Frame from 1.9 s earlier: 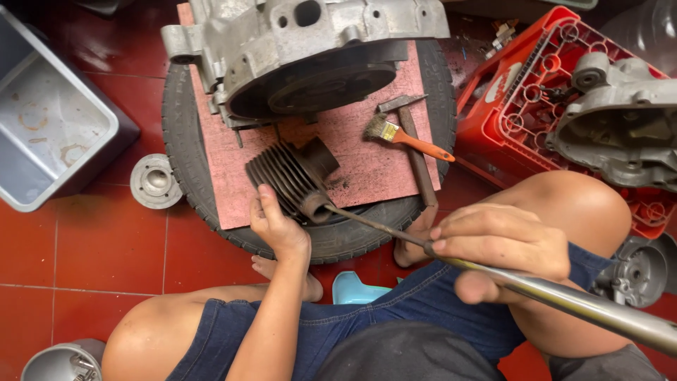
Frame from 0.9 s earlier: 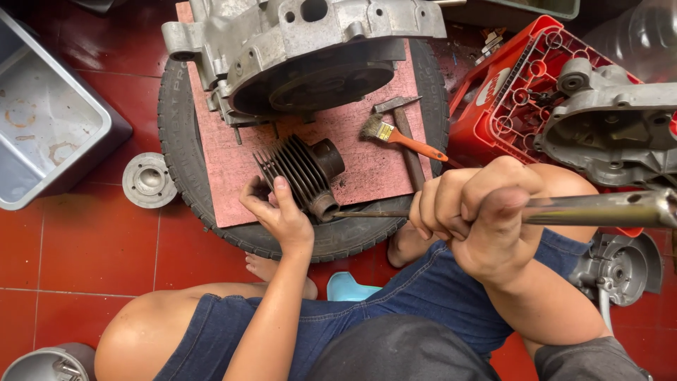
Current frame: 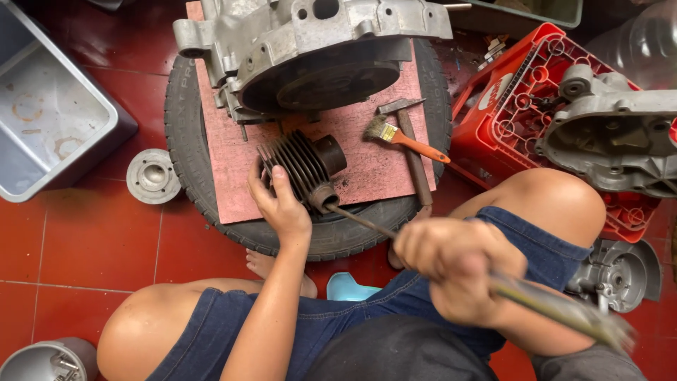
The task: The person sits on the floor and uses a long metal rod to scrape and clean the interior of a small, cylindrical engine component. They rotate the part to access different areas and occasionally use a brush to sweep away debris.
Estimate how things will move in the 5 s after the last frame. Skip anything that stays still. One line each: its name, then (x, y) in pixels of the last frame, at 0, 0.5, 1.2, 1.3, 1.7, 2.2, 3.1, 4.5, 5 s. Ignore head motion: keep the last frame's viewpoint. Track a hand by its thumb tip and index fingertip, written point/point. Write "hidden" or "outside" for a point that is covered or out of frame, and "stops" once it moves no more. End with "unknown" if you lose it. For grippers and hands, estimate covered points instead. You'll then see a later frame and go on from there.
dark finned engine cylinder: (303, 169) (301, 167) (300, 168) (301, 167) (303, 166) (299, 167) (301, 166) (304, 182) (311, 180)
long metal rod: (481, 277) (463, 281) (433, 264) (395, 240) (411, 247) (426, 225) (452, 260) (497, 215) (468, 266)
left hand: (277, 172)/(260, 157) (274, 171)/(258, 156) (277, 163)/(258, 155) (277, 162)/(258, 155) (278, 160)/(260, 152) (275, 159)/(257, 153) (279, 160)/(262, 153) (290, 146)/(280, 180) (315, 149)/(297, 177)
right hand: (466, 254)/(453, 280) (427, 259)/(418, 275) (409, 241)/(399, 269) (360, 224)/(355, 243) (373, 245)/(377, 234) (368, 197)/(367, 228) (361, 203)/(372, 249) (448, 189)/(438, 236) (364, 223)/(389, 256)

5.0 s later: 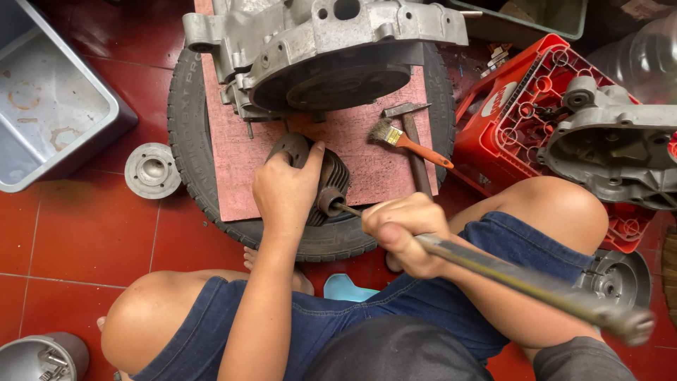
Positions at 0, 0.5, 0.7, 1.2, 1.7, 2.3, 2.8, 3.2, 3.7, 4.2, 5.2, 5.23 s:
long metal rod: (481, 266) (443, 232) (455, 270) (496, 294) (470, 243) (474, 268) (473, 265) (485, 265) (469, 250) (488, 252) (498, 260) (498, 259)
left hand: (323, 147)/(303, 174) (323, 144)/(303, 174) (322, 144)/(303, 170) (324, 162)/(295, 164) (328, 170)/(295, 185) (340, 177)/(303, 186) (336, 179)/(309, 171) (337, 179)/(307, 179) (331, 170)/(297, 182) (329, 168)/(303, 171) stops
right hand: (380, 220)/(400, 254) (355, 193)/(379, 232) (357, 222)/(386, 254) (373, 225)/(401, 269) (372, 197)/(391, 241) (386, 225)/(406, 260) (382, 231)/(405, 256) (392, 234)/(413, 259) (382, 212)/(399, 242) (388, 215)/(409, 248) (398, 235)/(419, 261) (397, 234)/(418, 260)

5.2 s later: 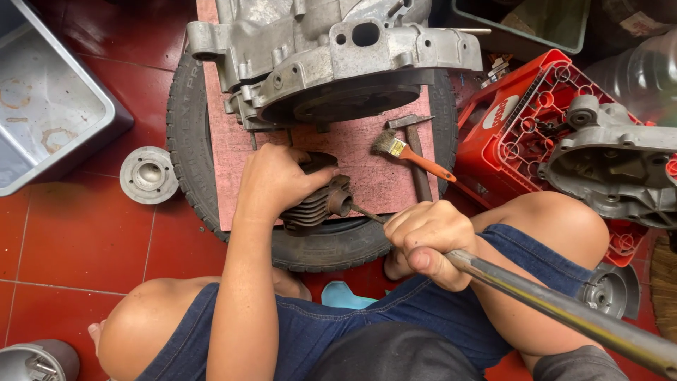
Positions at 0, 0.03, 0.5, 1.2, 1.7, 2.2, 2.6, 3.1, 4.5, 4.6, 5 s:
long metal rod: (510, 283) (510, 281) (484, 270) (505, 292) (474, 251) (479, 285) (453, 257) (463, 264) (498, 301) (485, 271) (515, 272)
left hand: (330, 169)/(305, 177) (331, 169)/(305, 177) (328, 167)/(302, 174) (328, 166)/(303, 178) (329, 173)/(305, 173) (323, 172)/(304, 165) stops
right hand: (409, 254)/(426, 277) (408, 253)/(425, 276) (392, 237)/(412, 261) (401, 252)/(419, 277) (379, 207)/(395, 248) (376, 232)/(397, 269) (368, 213)/(388, 248) (363, 215)/(390, 252) (385, 260)/(416, 283) (386, 237)/(414, 263) (404, 237)/(433, 263)

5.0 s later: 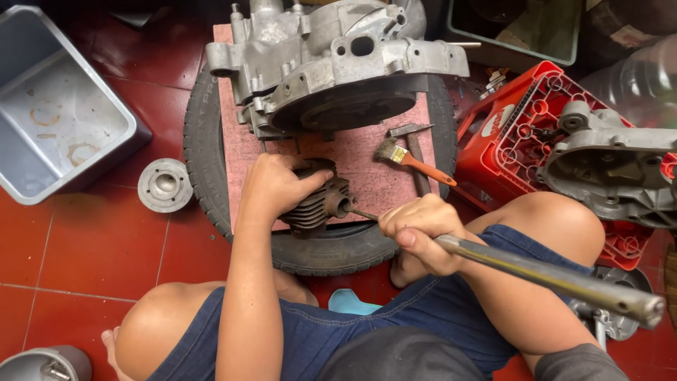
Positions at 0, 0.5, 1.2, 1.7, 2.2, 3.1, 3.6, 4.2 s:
long metal rod: (497, 259) (478, 274) (436, 261) (430, 247) (415, 281) (430, 309) (464, 257) (437, 280)
left hand: (326, 177)/(307, 171) (326, 179)/(307, 175) (285, 150)/(278, 151) (331, 209)/(270, 173) (327, 214)/(276, 174) (332, 227)/(300, 169) (313, 210)/(283, 161) (320, 200)/(303, 165)
right hand: (397, 230)/(425, 255) (382, 242)/(410, 266) (361, 219)/(382, 248) (359, 203)/(375, 239) (352, 227)/(369, 261) (361, 255)/(381, 286) (380, 217)/(396, 256) (356, 226)/(380, 270)

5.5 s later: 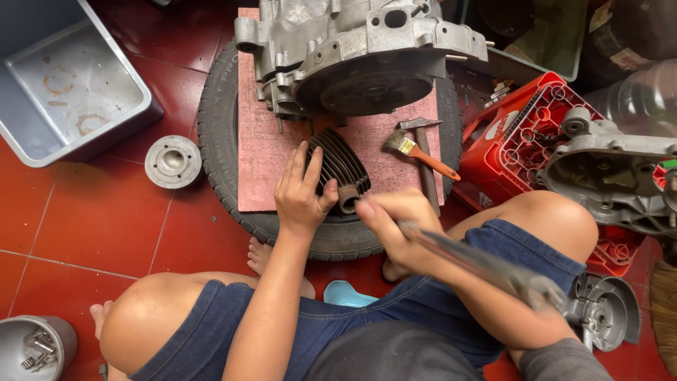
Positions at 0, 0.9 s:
long metal rod: (450, 249) (417, 261)
right hand: (362, 200)/(397, 240) (344, 206)/(377, 242)

